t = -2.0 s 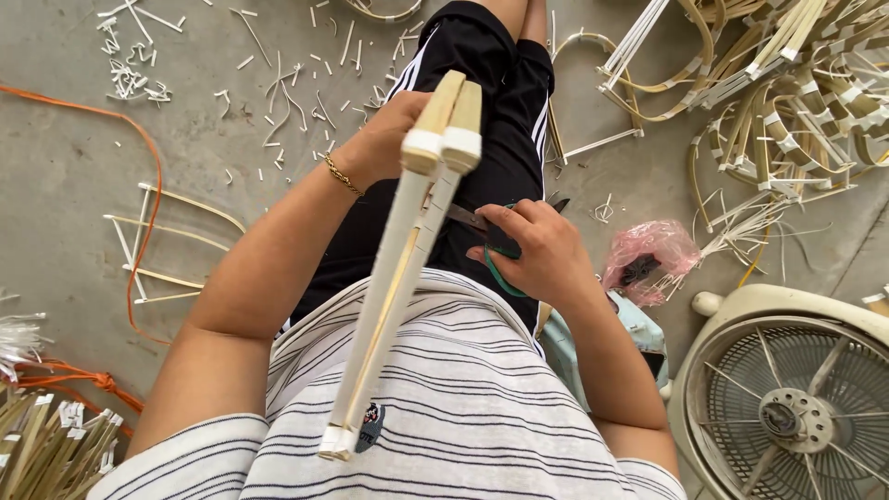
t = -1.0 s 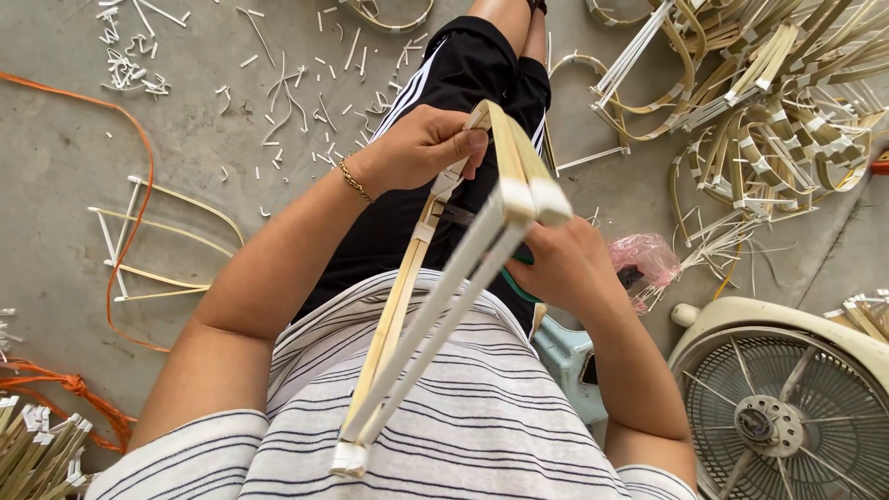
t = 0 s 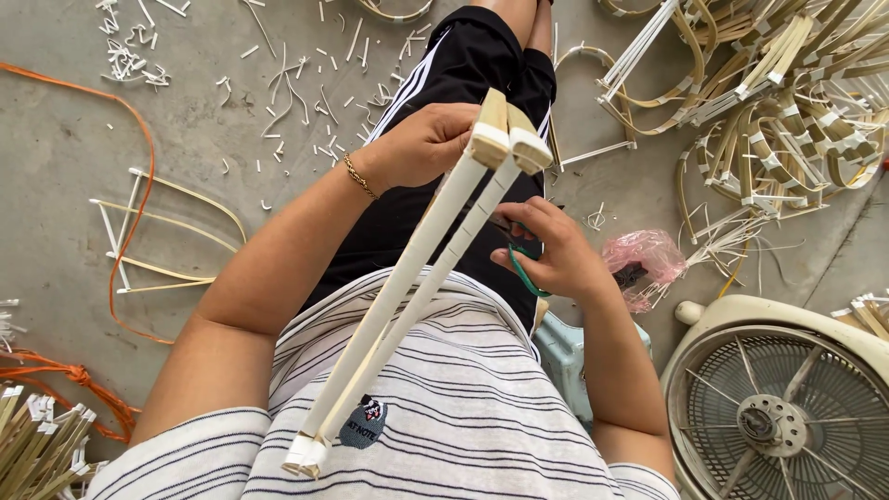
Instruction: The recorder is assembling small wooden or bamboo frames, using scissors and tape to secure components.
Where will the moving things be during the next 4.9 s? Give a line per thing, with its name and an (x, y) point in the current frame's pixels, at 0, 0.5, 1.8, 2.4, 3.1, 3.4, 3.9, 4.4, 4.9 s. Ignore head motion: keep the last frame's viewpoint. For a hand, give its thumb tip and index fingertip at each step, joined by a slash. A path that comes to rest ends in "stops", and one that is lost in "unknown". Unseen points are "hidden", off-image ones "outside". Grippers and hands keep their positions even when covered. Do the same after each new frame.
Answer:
U-shaped bamboo frame with white crossbars: (438, 236) (426, 221) (499, 178) (535, 143) (460, 99) (535, 158) (492, 132) (495, 119) (435, 54)
green-handled scissors: (517, 250) (513, 238) (492, 209) (496, 230) (516, 203) (510, 203) (530, 227) (591, 187) (579, 206)
left hand: (488, 136)/(501, 144) (479, 133)/(480, 152) (489, 133)/(478, 166) (485, 144)/(481, 173) (469, 175)/(477, 167) (468, 194)/(480, 180) (462, 191)/(468, 189) (429, 152)/(413, 144) (417, 81)/(418, 89)
right hand: (494, 258)/(496, 212) (491, 253)/(493, 207) (493, 227)/(504, 200) (475, 244)/(494, 214) (503, 213)/(526, 186) (503, 213)/(524, 186) (508, 211)/(521, 193) (577, 177)/(595, 162) (570, 208)/(586, 195)

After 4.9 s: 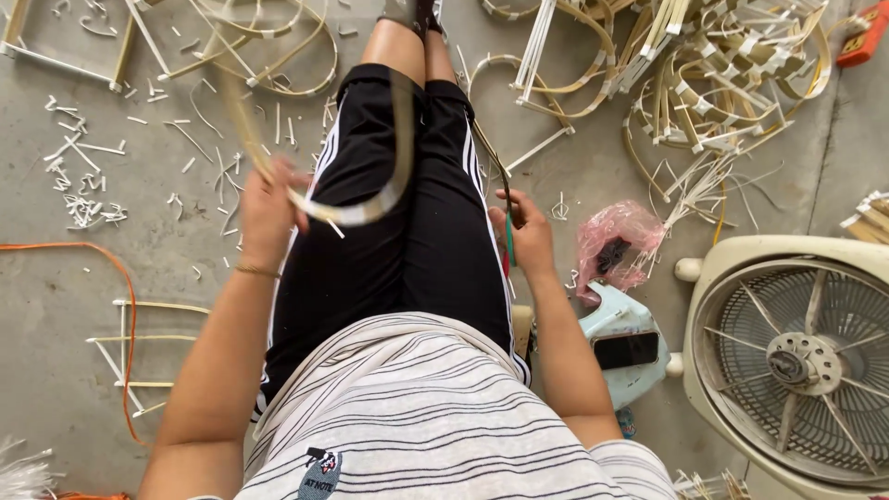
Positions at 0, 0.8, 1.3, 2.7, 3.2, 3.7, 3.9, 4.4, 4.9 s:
U-shaped bamboo frame with white crossbars: (317, 118) (202, 71) stops
U-shaped bamboo frame with white crossbars: (517, 111) (517, 111) (446, 126) (392, 156) (378, 176) (334, 201) (355, 183) (466, 280) (471, 277)
green-handled scissors: (506, 206) (513, 217) (518, 223) (518, 223) (518, 219) (497, 191) (474, 190) (387, 168) (387, 168)
left hand: (286, 167)/(296, 170) (374, 183)/(341, 134) (299, 126)/(311, 127) (362, 174)/(362, 164) (359, 171)/(376, 170) (357, 185)/(377, 181) (345, 181)/(363, 176) (396, 228)/(406, 205) (373, 244)/(377, 214)
right hand: (492, 214)/(503, 195) (474, 169)/(481, 157) (508, 182)/(515, 161) (524, 185)/(531, 153) (518, 244)/(537, 215) (487, 205)/(497, 181) (477, 206)/(484, 174) (381, 249)/(384, 249) (387, 221)/(386, 221)

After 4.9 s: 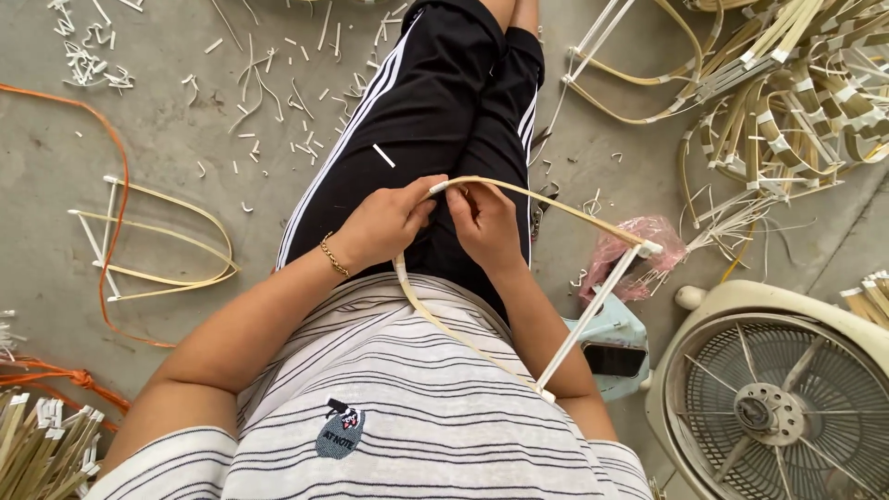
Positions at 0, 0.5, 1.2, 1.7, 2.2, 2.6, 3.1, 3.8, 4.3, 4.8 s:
U-shaped bamboo frame with white crossbars: (514, 271) (517, 275) (508, 314) (521, 291) (525, 289) (537, 286) (510, 280) (528, 294) (481, 196) (451, 158)
left hand: (432, 207)/(446, 177) (425, 209)/(418, 202) (457, 231)/(468, 180) (434, 232)/(458, 179) (434, 225)/(432, 223) (454, 192)/(455, 198) (471, 168)/(475, 165) (463, 209)/(457, 195) (454, 157)/(469, 154) (457, 151)/(467, 144)
right hand: (455, 189)/(452, 187) (445, 188)/(437, 202) (449, 221)/(442, 212) (452, 208)/(452, 185) (441, 211)/(437, 213) (464, 191)/(458, 197) (449, 203)/(439, 214) (474, 200)/(461, 221) (562, 189)/(557, 180) (524, 208)/(530, 209)

